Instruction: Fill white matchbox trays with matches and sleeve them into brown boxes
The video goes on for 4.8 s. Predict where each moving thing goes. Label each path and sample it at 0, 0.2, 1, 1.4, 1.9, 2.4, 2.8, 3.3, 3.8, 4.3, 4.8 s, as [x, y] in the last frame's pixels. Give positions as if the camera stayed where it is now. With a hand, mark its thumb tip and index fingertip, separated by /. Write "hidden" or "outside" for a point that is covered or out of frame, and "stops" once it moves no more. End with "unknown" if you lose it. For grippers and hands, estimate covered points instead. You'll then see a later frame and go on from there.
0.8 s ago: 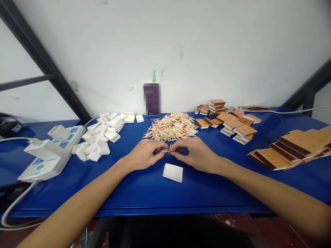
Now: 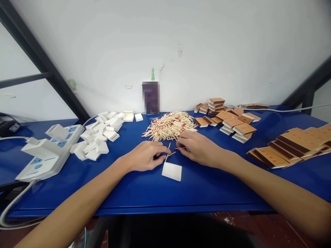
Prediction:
white matchbox tray: [172, 172] [172, 172] [172, 172] [178, 174] [179, 175] [179, 175] [179, 175] [174, 175] [170, 175] stops
left hand: [164, 156]/[171, 156] [164, 157]/[169, 157] [162, 151]/[163, 153] [173, 181]/[176, 168] [164, 149]/[152, 157] [160, 146]/[166, 147] [157, 144]/[160, 143] [155, 143]/[156, 145] [161, 150]/[164, 152] [156, 140]/[159, 145] [161, 151]/[152, 156]
right hand: [179, 148]/[180, 150] [175, 147]/[177, 150] [173, 152]/[170, 154] [178, 149]/[170, 150] [177, 154]/[169, 157] [173, 162]/[169, 155] [170, 157]/[172, 157] [174, 187]/[174, 172] [176, 151]/[168, 150] [175, 151]/[162, 151] [179, 153]/[174, 158]

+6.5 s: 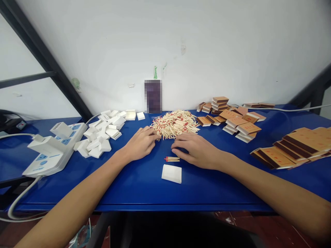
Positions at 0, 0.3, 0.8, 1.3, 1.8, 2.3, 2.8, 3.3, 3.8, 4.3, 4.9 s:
left hand: [155, 140]/[161, 140] [156, 143]/[163, 142] [155, 140]/[163, 140] [160, 139]/[165, 137] [165, 146]/[165, 146] [164, 142]/[161, 143] [161, 141]/[162, 140] [161, 149]/[166, 148] [160, 150]/[165, 149] [162, 151]/[165, 150] [164, 151]/[165, 150]
right hand: [174, 151]/[173, 152] [175, 153]/[171, 147] [174, 149]/[168, 146] [170, 149]/[166, 146] [176, 149]/[175, 152] [179, 146]/[176, 149] [181, 144]/[176, 147] [181, 143]/[177, 145] [178, 147]/[177, 149] [178, 149]/[182, 153] [181, 149]/[181, 152]

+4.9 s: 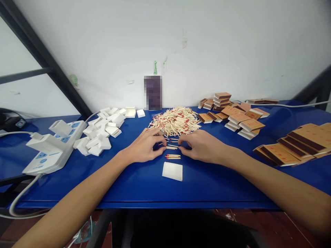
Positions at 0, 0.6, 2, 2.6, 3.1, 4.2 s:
left hand: [165, 148]/[165, 148] [166, 150]/[167, 150] [166, 144]/[166, 148] [165, 145]/[165, 148] [169, 157]/[168, 152] [170, 157]/[169, 149]
right hand: [181, 147]/[182, 149] [188, 142]/[190, 144] [176, 143]/[173, 145] [175, 148]/[171, 149] [176, 154]/[173, 152] [172, 155]/[172, 151]

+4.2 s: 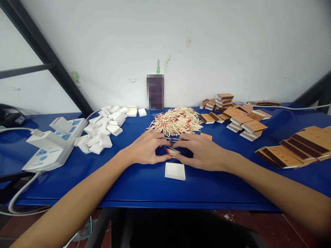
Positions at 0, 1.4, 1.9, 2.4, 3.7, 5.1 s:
small bunch of red-tipped matches: [174, 153] [176, 150] [175, 167] [172, 173] [177, 167] [176, 168]
left hand: [172, 157]/[170, 148] [172, 152]/[168, 151] [171, 150]/[167, 151] [167, 150]/[163, 152] [172, 168]/[168, 168] [165, 144]/[166, 144]
right hand: [174, 155]/[173, 151] [177, 150]/[175, 152] [180, 169]/[177, 173] [174, 174]/[173, 178] [184, 178]/[183, 164] [183, 144]/[177, 146]

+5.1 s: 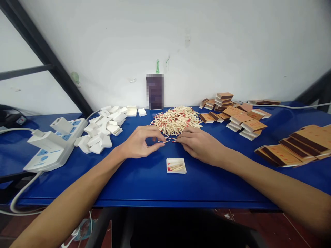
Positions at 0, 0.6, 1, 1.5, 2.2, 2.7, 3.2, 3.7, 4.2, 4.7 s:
small bunch of red-tipped matches: [172, 141] [167, 146] [169, 148] [169, 149] [169, 148] [168, 149] [169, 150] stops
left hand: [165, 144]/[165, 143] [160, 139]/[162, 139] [161, 145]/[164, 145] [161, 145]/[169, 147] [161, 148]/[159, 149] [161, 144]/[160, 146] [153, 130]/[145, 139] [158, 140]/[159, 139] [161, 141]/[168, 136] [163, 142]/[169, 139]
right hand: [182, 144]/[177, 146] [169, 146]/[163, 147] [175, 148]/[168, 151] [173, 150]/[170, 152] [176, 147]/[173, 150] [172, 149]/[171, 152] [174, 150]/[166, 149] [174, 146]/[168, 149] [179, 139]/[171, 139] [181, 136]/[171, 137]

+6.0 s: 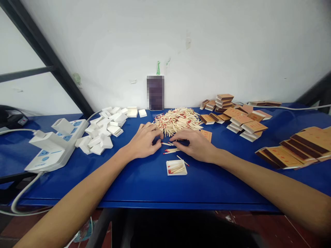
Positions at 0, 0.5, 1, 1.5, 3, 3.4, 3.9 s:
left hand: [160, 141]/[162, 141] [166, 144]/[165, 145] [168, 144]/[178, 146] [168, 145]/[171, 145] [163, 149]/[169, 145] [162, 142]/[172, 140] [166, 145]/[171, 145]
right hand: [175, 141]/[171, 143] [183, 146]/[184, 149] [183, 143]/[185, 144] [183, 161]/[187, 161] [181, 148]/[170, 144] [179, 147]/[172, 148] [183, 140]/[181, 142]

